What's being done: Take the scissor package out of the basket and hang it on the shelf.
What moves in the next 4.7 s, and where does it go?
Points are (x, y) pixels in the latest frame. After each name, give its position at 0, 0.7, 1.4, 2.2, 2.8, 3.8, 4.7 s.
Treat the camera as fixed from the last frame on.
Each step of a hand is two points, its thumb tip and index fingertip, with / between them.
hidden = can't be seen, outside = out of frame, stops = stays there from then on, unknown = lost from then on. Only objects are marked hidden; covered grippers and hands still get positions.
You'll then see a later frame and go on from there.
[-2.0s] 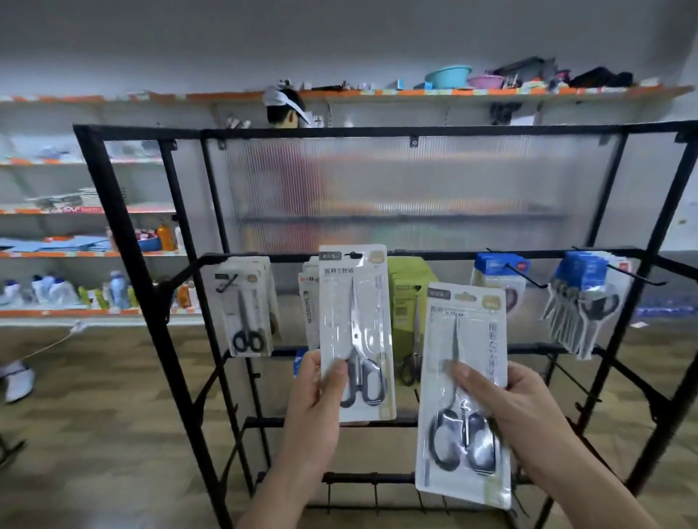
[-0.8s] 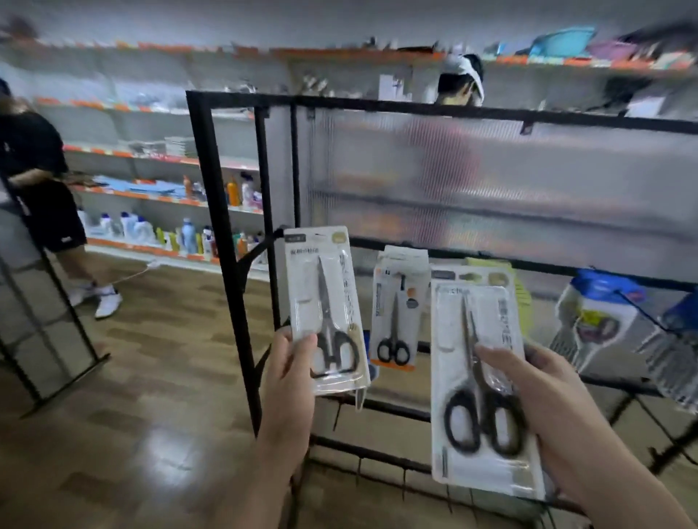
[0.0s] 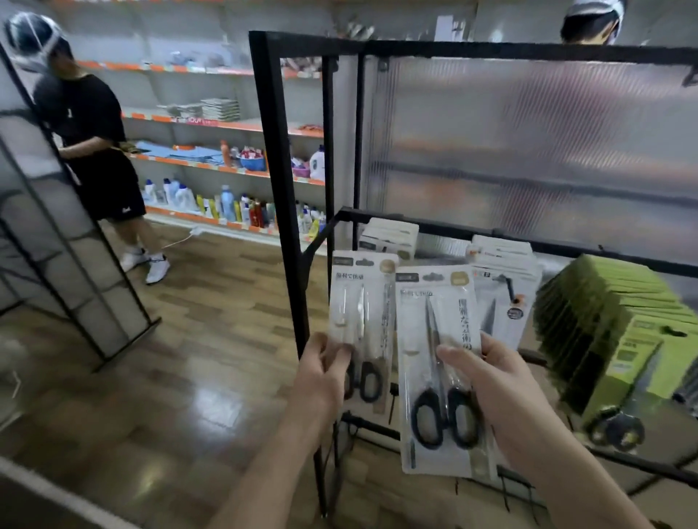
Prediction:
white pack of black-handled scissors: (362, 330) (366, 302) (359, 324) hidden hidden hidden hidden
white pack of black-handled scissors: (442, 371) (396, 339) (381, 361) (357, 335) (350, 338) (370, 317) (377, 287)
left hand: (350, 339)/(352, 345) (358, 319)/(364, 311) (348, 339)/(351, 336) (345, 316)/(350, 315) (328, 320)/(335, 321) (347, 326)/(348, 325) (414, 414)/(425, 385)
right hand: (435, 343)/(433, 336) (401, 335)/(413, 346) (378, 356)/(387, 359) (366, 317)/(367, 330) (359, 301)/(360, 343) (374, 339)/(374, 365) (445, 442)/(483, 406)

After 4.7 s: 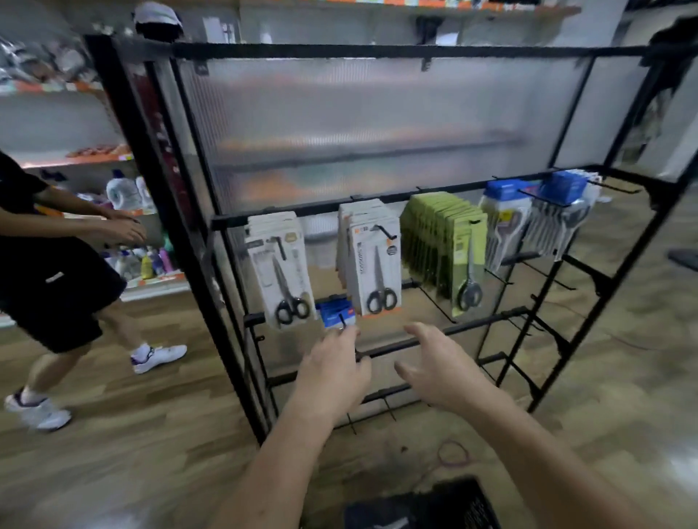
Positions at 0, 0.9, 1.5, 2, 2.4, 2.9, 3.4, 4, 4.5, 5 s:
white and orange scissors pack: hidden outside outside outside outside outside (448, 397) (444, 349) (416, 301) (392, 280)
white pack of black-handled scissors: hidden outside outside outside outside outside (487, 389) (528, 377) (516, 314) (509, 309)
left hand: (365, 352)/(360, 329) (465, 470)/(449, 436) (440, 525)/(429, 504) outside unknown
right hand: (395, 356)/(404, 320) (518, 467)/(513, 434) outside/(489, 514) outside outside outside (482, 426)/(479, 420) (518, 404)/(503, 388) (517, 347)/(507, 326) (508, 332)/(505, 321)

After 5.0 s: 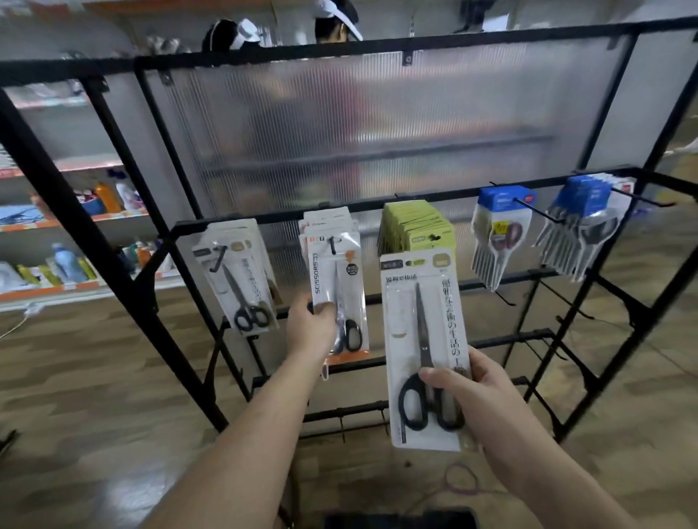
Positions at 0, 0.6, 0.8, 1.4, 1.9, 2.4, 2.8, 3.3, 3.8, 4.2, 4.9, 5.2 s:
white pack of black-handled scissors: (425, 349) (393, 345) (314, 335) (210, 331) (227, 290) stops
left hand: (329, 304)/(327, 298) (309, 329)/(288, 309) (245, 346)/(233, 328) (138, 371)/(144, 348) (163, 377)/(173, 355) (283, 370)/(282, 340) (425, 422)/(411, 378) (459, 465)/(444, 425) outside outside outside outside
right hand: (423, 376)/(417, 362) (403, 351)/(391, 341) (331, 339)/(320, 336) (226, 330)/(232, 339) (245, 317)/(260, 323) (328, 375)/(345, 328) (489, 450)/(492, 405) (522, 489)/(521, 445) outside outside outside outside

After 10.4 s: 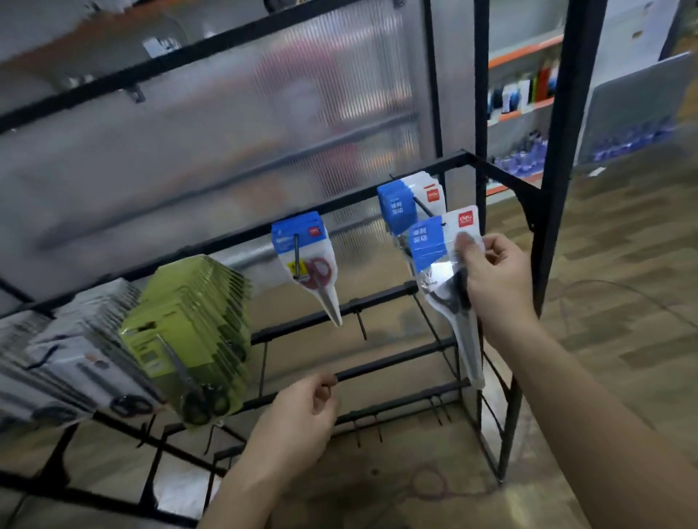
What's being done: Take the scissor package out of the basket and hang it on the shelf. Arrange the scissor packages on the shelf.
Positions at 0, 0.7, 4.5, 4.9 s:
blue and white pack of black scissors: (449, 281) (467, 277) hidden hidden
blue-topped pack of red scissors: hidden hidden outside (273, 517)
left hand: (338, 387)/(342, 376) (372, 369)/(374, 347) outside outside
right hand: (462, 230)/(458, 250) (465, 223)/(473, 247) outside (282, 517)/(273, 513)

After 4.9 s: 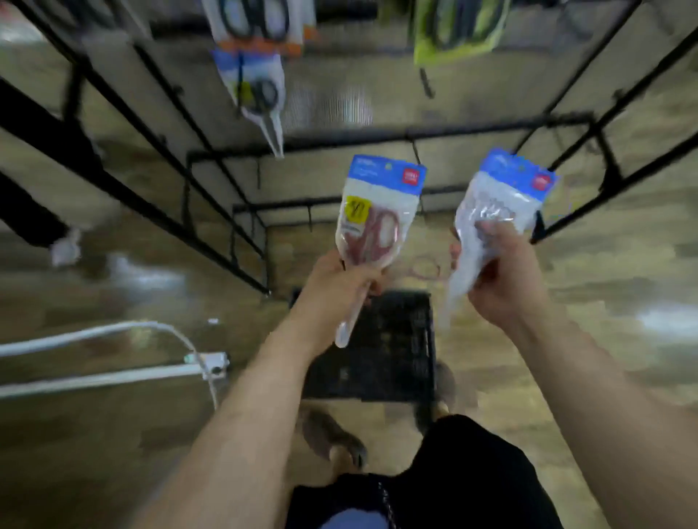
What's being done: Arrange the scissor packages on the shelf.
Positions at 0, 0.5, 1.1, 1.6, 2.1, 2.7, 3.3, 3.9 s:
blue-topped pack of red scissors: (373, 232) outside outside outside outside outside outside outside
blue-topped pack of red scissors: (491, 218) outside outside outside outside outside outside hidden
left hand: (387, 270)/(386, 267) outside outside outside outside outside outside outside
right hand: (475, 228)/(470, 220) outside outside outside outside outside outside outside

